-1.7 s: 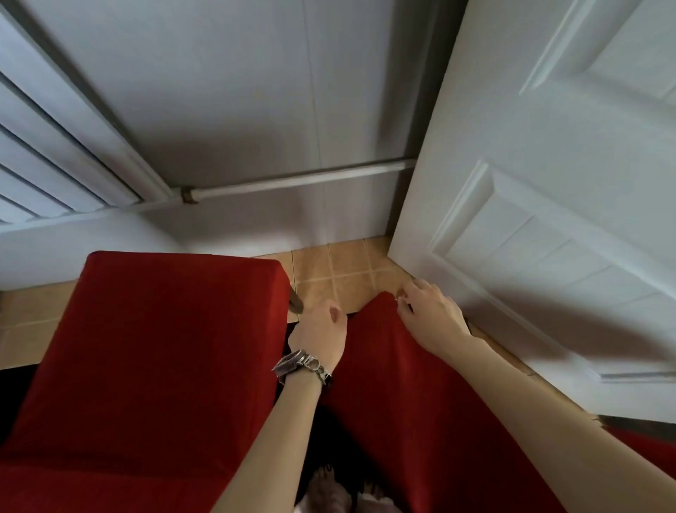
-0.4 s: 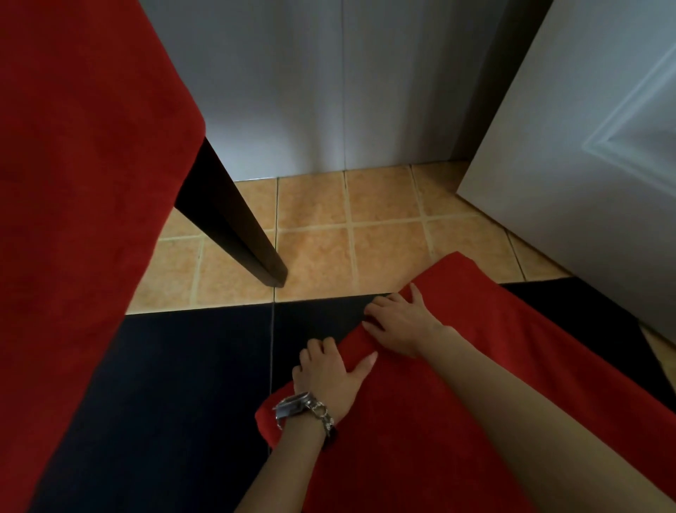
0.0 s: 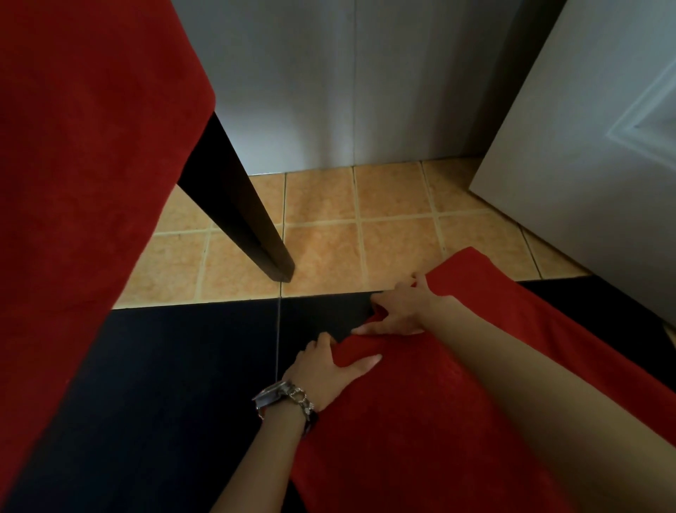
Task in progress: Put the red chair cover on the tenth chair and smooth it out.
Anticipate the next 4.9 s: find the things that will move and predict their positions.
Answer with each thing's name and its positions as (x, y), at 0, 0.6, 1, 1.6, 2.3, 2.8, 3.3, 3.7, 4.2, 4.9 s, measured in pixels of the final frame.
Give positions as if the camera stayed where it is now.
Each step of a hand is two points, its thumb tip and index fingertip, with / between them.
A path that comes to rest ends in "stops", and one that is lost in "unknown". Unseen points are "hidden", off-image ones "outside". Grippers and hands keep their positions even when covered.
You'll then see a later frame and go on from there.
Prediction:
red-covered dining chair: (475, 434) (475, 456) (503, 485) outside hidden hidden hidden hidden hidden hidden
left hand: (380, 355)/(341, 347) (370, 365)/(343, 356) (378, 370)/(338, 369) (458, 424)/(324, 396) unknown
right hand: (354, 330)/(378, 310) (365, 306)/(379, 316) (370, 293)/(386, 303) (392, 268)/(428, 271) unknown

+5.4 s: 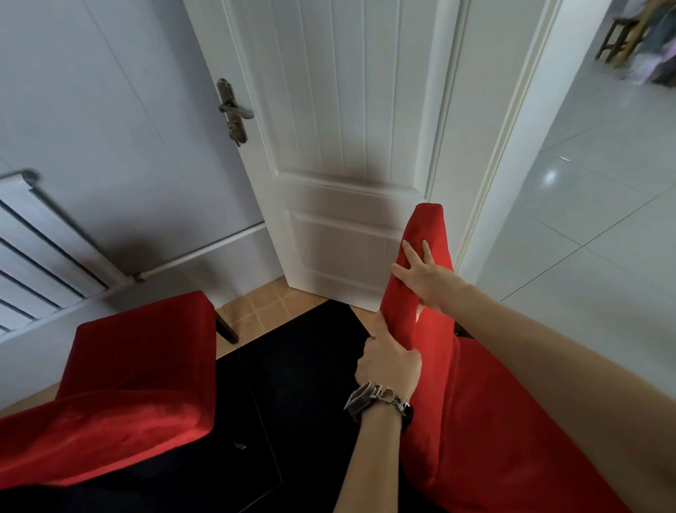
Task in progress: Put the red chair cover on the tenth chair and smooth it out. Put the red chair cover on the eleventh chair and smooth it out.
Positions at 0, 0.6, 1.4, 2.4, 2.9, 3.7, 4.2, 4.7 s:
red-covered dining chair: (454, 402) (467, 418) hidden hidden outside stops
red-covered dining chair: (132, 386) (132, 386) (132, 386) (132, 386) (154, 396) (156, 407) (150, 415) (149, 428)
left hand: (405, 347)/(374, 307) (429, 350)/(383, 321) outside outside outside outside outside outside
right hand: (426, 298)/(394, 266) (423, 295)/(397, 264) (42, 421)/(42, 402) (0, 488)/outside outside/(7, 409) (76, 404)/(107, 409) (71, 398)/(111, 405) (91, 406)/(136, 401)

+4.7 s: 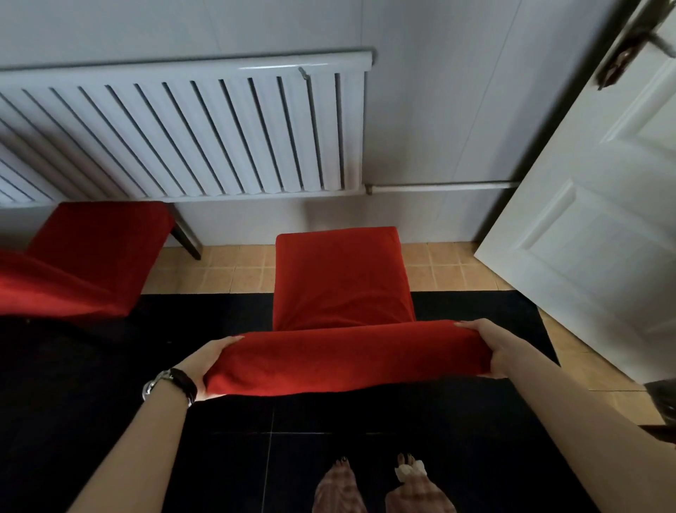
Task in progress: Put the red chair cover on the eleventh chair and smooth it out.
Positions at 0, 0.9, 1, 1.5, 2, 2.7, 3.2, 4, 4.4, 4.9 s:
red-covered dining chair: (343, 328) (311, 329) (305, 331) (274, 339) (260, 352) (221, 374) (224, 369) (228, 385) (233, 392) (237, 397)
left hand: (247, 338)/(255, 347) (238, 423)/(260, 420) (236, 433)/(259, 430) (239, 459)/(212, 418) (240, 483)/(260, 431) (235, 398)/(222, 390) (281, 424)/(221, 393) (291, 421)/(232, 429) (323, 376)/(262, 406) (319, 347)/(269, 391)
right hand: (449, 329)/(467, 340) (407, 286)/(413, 292) (397, 278)/(400, 284) (338, 258)/(345, 261) (302, 260)/(311, 261) (223, 275)/(221, 278) (218, 280)/(233, 278) (217, 298)/(231, 293) (215, 286)/(219, 290) (189, 279)/(198, 272)

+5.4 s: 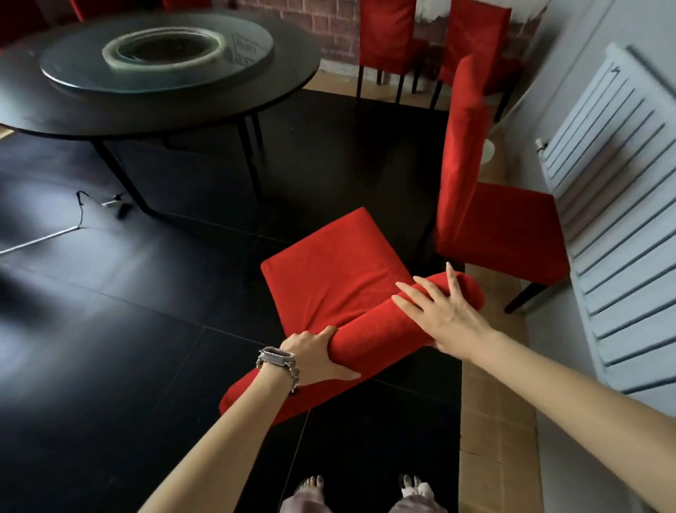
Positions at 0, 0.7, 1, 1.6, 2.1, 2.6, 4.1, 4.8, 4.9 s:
red-covered dining chair: (343, 323) (387, 296) (393, 295) (385, 292) (358, 278) (323, 278) (298, 253) (277, 228) (273, 226)
left hand: (365, 376)/(340, 332) (469, 316)/(425, 286) (470, 317)/(432, 280) (393, 323)/(392, 283) (333, 294)/(339, 259) (293, 295)/(292, 257) (304, 252)/(298, 218) (280, 210)/(257, 182) (276, 208)/(248, 181)
right hand: (428, 341)/(395, 290) (508, 287)/(473, 260) (516, 291)/(484, 262) (504, 286)/(475, 256) (446, 276)/(425, 245) (399, 270)/(377, 241) (373, 221)/(341, 197) (334, 191)/(311, 164) (329, 189)/(305, 164)

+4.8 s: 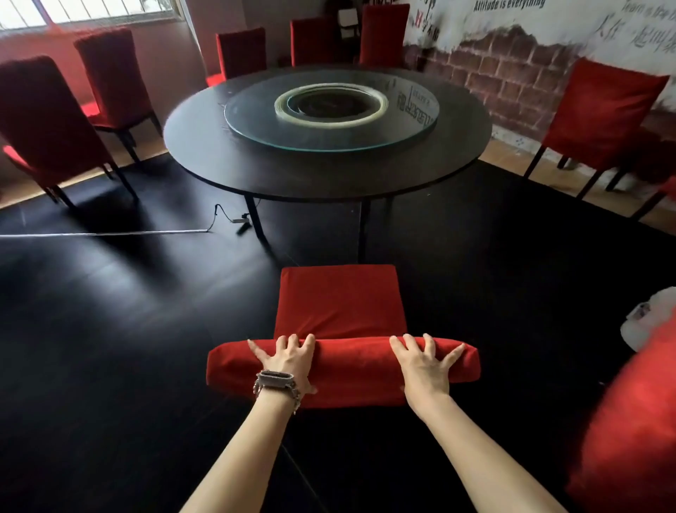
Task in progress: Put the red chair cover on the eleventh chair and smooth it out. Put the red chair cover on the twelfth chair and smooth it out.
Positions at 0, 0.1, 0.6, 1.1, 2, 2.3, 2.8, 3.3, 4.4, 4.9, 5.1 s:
red-covered dining chair: (341, 341) (339, 335) (336, 317) (332, 307) (329, 304) (322, 304) (394, 249) stops
red-covered dining chair: (634, 434) (634, 434) (634, 434) (634, 434) (634, 434) (634, 434) (634, 434) (634, 434) outside (663, 407) (644, 398)
left hand: (318, 387)/(310, 328) (315, 380)/(301, 321) (319, 345)/(302, 292) (312, 326)/(297, 278) (350, 320)/(343, 285) (391, 312)/(388, 269) (570, 332)/(570, 279) (657, 313)/(659, 263) outside outside outside
right hand: (411, 385)/(394, 327) (405, 375)/(387, 322) (395, 338)/(379, 290) (383, 320)/(370, 274) (423, 360)/(420, 318) (465, 366)/(464, 338) (675, 407)/(674, 376) outside outside outside outside

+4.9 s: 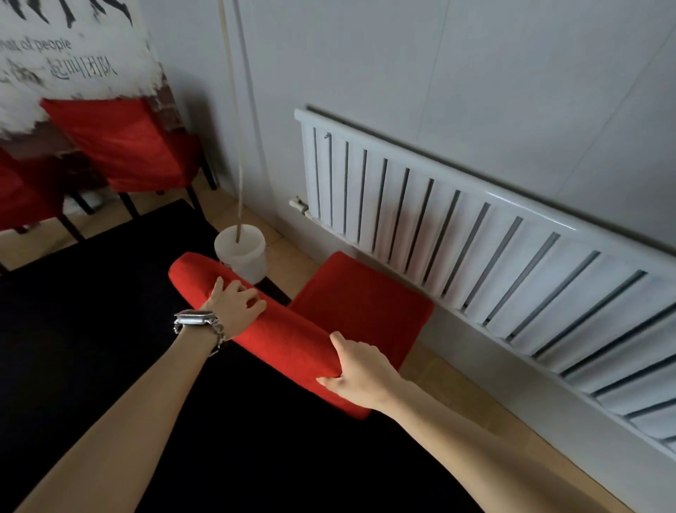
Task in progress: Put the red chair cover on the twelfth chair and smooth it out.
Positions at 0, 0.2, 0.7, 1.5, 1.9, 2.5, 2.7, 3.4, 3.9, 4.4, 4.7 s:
red-covered dining chair: (312, 323) (305, 333) (306, 329) (300, 354) (295, 368) (287, 398) (285, 393) (287, 359) (283, 357) (274, 369) (265, 374)
left hand: (248, 308)/(261, 290) (249, 318)/(245, 311) (225, 278)/(225, 286) (175, 324)/(191, 320) (161, 378)/(183, 372) (142, 462)/(175, 448) (143, 471)/(178, 456) (169, 378)/(185, 387) (168, 389)/(180, 400) (182, 445)/(194, 462) (199, 463)/(212, 474)
right hand: (315, 372)/(330, 334) (311, 393)/(324, 348) (324, 377)/(333, 337) (311, 428)/(316, 374) (343, 443)/(338, 384) (374, 494)/(346, 418) (382, 477)/(351, 403) (357, 401)/(348, 326) (357, 381)/(343, 339) (370, 367)/(346, 339) (370, 341)/(337, 321)

